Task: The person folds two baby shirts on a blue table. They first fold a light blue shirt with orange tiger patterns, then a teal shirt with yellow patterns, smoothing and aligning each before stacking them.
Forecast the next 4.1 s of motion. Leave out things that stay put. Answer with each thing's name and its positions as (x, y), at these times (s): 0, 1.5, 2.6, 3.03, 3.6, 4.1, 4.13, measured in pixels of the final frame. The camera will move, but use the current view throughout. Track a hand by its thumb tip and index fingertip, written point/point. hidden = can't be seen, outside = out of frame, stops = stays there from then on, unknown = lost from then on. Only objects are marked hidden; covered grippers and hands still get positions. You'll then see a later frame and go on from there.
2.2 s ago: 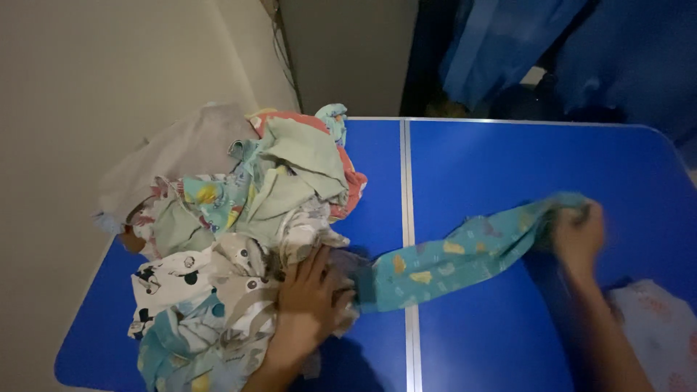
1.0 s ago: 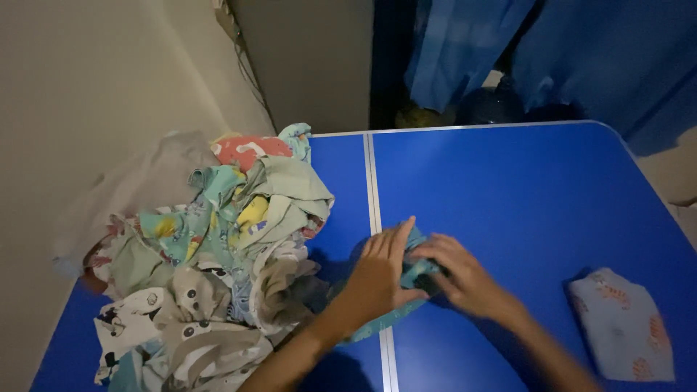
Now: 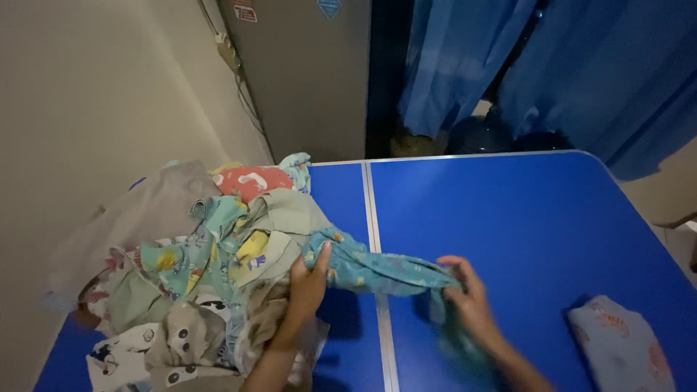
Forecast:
teal baby pants with yellow patterns: (397, 274) (393, 330) stops
pile of mixed baby clothes: (196, 274) (191, 296) (160, 304) (178, 295) (177, 298) (183, 306) (180, 303)
left hand: (328, 246)/(330, 242) (323, 341)/(319, 324) (80, 384)/(29, 375) (93, 373)/(48, 356) (179, 325)/(154, 294) (280, 283)/(275, 254) (291, 281)/(290, 253)
right hand: (444, 293)/(439, 264) (398, 343)/(383, 294) (117, 351)/(107, 325) outside/(62, 353) (173, 308)/(156, 265) (288, 300)/(274, 263) (301, 296)/(287, 262)

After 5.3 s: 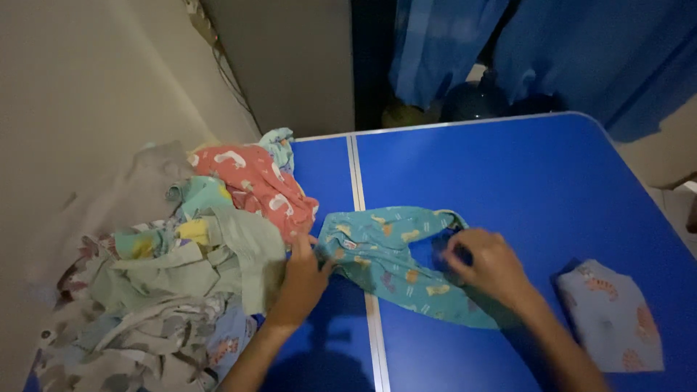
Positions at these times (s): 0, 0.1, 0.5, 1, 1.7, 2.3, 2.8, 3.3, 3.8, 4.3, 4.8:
teal baby pants with yellow patterns: (392, 259) (392, 259) (399, 288) (401, 289) (397, 275) (398, 287) (397, 295) (394, 294) (393, 277) (402, 283) (413, 269)
left hand: (333, 258)/(318, 235) (329, 255)/(319, 239) (319, 287)/(325, 266) (335, 241)/(338, 229) (323, 239)/(321, 230) (372, 327)/(360, 261) (347, 253)/(343, 228) (341, 244)/(333, 243) (329, 232)/(321, 226) (389, 292)/(398, 277) (396, 274)/(392, 242)
right hand: (445, 256)/(451, 247) (436, 277)/(448, 265) (456, 308)/(462, 306) (465, 259)/(471, 235) (487, 227)/(474, 209) (477, 246)/(474, 230) (431, 261)/(429, 241) (462, 250)/(462, 238) (486, 209)/(492, 192) (471, 297)/(472, 282) (514, 300)/(521, 300)

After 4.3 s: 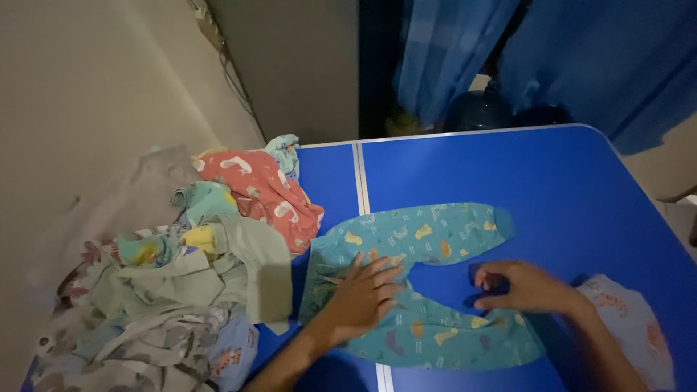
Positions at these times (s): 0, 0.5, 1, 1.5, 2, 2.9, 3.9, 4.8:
teal baby pants with yellow patterns: (407, 292) (418, 278) (417, 279) (409, 282) (413, 286) (405, 287) (428, 318) (433, 325)
left hand: (394, 301)/(403, 286) (401, 283)/(398, 251) (394, 315)/(392, 282) (383, 360)/(386, 281) (379, 357)/(382, 278) (329, 242)/(330, 239) (339, 332)/(340, 332) (337, 342)/(338, 337)
right hand: (477, 309)/(478, 293) (520, 313)/(527, 313) (503, 294)/(495, 277) (422, 332)/(408, 299) (445, 361)/(443, 297) (472, 228)/(463, 193) (543, 320)/(541, 325) (569, 358)/(548, 352)

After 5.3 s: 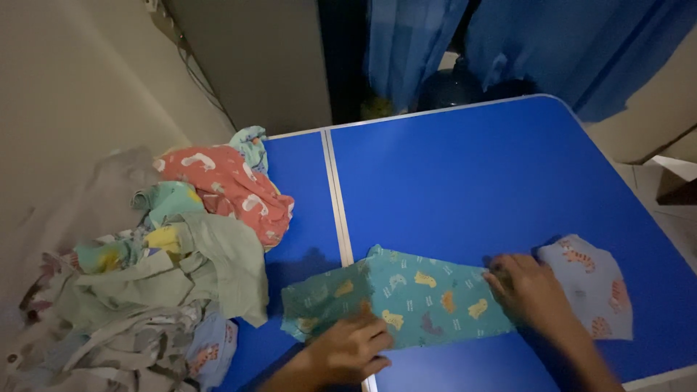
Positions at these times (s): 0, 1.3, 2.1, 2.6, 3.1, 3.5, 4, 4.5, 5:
teal baby pants with yellow patterns: (408, 299) (391, 307) (403, 302) (404, 302) (398, 311) (391, 307) (394, 306) (393, 304) (353, 316)
left hand: (393, 363)/(384, 351) (353, 364)/(363, 306) (383, 367)/(395, 325) (387, 347)/(392, 341) (385, 310)/(388, 288) (384, 338)/(379, 272) (383, 349)/(379, 274) (381, 326)/(374, 272) (321, 299)/(329, 283)
right hand: (487, 279)/(491, 266) (371, 242)/(382, 237) (480, 297)/(501, 296) (494, 299)/(500, 278) (416, 299)/(402, 282) (406, 324)/(394, 276) (463, 298)/(477, 274) (466, 310)/(461, 282) (350, 284)/(336, 269)

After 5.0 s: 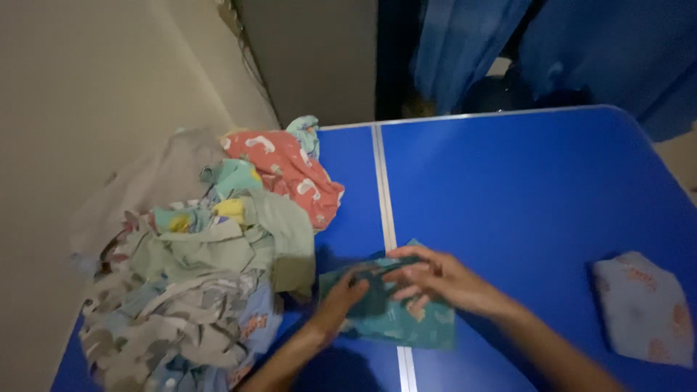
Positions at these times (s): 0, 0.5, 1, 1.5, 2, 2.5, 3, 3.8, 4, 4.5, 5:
teal baby pants with yellow patterns: (397, 305) (393, 298) (385, 291) (387, 294) (386, 295) (386, 294) (387, 295) (397, 300) (392, 305) (394, 307) (391, 301)
left hand: (367, 285)/(373, 271) (354, 298)/(340, 263) (414, 334)/(412, 332) (433, 347)/(430, 346) (435, 354)/(426, 362) (434, 341)/(432, 346) (436, 352)/(444, 349) (367, 286)/(364, 293) (364, 275)/(346, 264) (364, 304)/(353, 290) (347, 285)/(334, 268)
right hand: (405, 272)/(389, 257) (446, 256)/(440, 255) (443, 266)/(440, 257) (438, 272)/(438, 267) (437, 254)/(439, 256) (446, 274)/(441, 258) (443, 263)/(443, 260) (444, 243)/(435, 235) (432, 257)/(429, 256) (414, 270)/(430, 274) (415, 272)/(417, 267)

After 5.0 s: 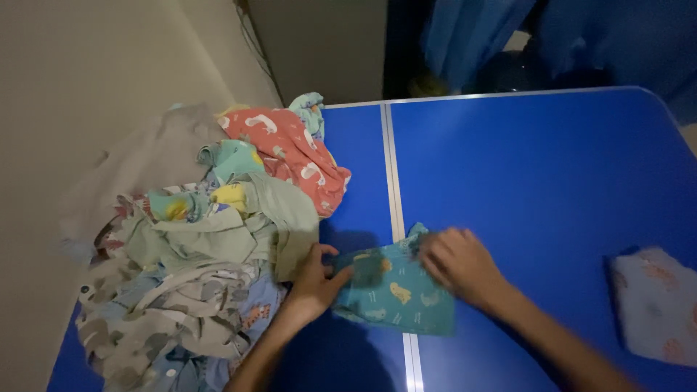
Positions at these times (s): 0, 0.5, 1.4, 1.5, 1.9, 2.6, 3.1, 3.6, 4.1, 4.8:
teal baby pants with yellow patterns: (394, 287) (393, 285) (396, 283) (396, 282) (395, 280) (398, 289) (373, 280) (375, 251) (387, 234) (442, 196)
left hand: (349, 270)/(336, 253) (341, 264)/(337, 255) (351, 282)/(352, 254) (377, 297)/(380, 260) (414, 327)/(399, 267) (374, 272)/(385, 246) (365, 281)/(346, 238) (360, 251)/(349, 222) (357, 198)/(364, 212) (391, 194)/(396, 207)
right hand: (420, 259)/(423, 254) (421, 325)/(432, 325) (439, 272)/(451, 244) (441, 266)/(452, 239) (441, 270)/(458, 234) (413, 271)/(422, 230) (411, 258)/(411, 239) (432, 237)/(436, 224) (439, 245)/(434, 227) (470, 213)/(481, 201)

